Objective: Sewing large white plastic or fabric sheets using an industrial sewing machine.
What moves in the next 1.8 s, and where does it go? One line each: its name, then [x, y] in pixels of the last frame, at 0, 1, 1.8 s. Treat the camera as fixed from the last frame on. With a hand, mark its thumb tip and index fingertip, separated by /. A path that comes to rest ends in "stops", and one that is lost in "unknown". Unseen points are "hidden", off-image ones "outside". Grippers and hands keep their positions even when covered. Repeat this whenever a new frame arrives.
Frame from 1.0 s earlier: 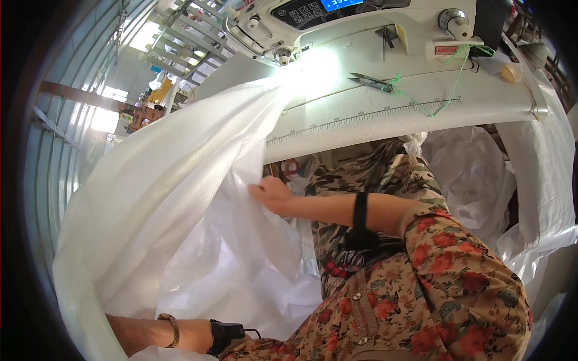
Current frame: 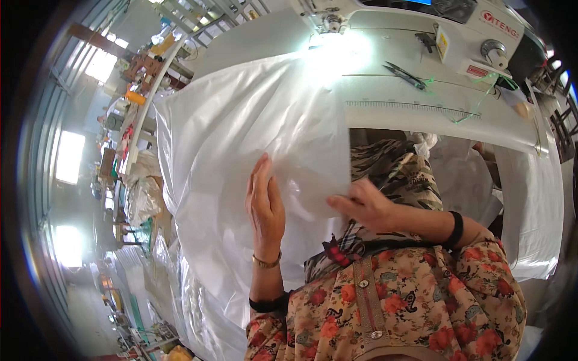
large white plastic sheet: [248, 162] [251, 174] [264, 172]
left hand: [272, 178]/[270, 162] [252, 220]/[253, 214] [250, 233]/[255, 229]
right hand: [330, 199]/[340, 210] [313, 176]/[313, 177] [303, 188]/[301, 200]

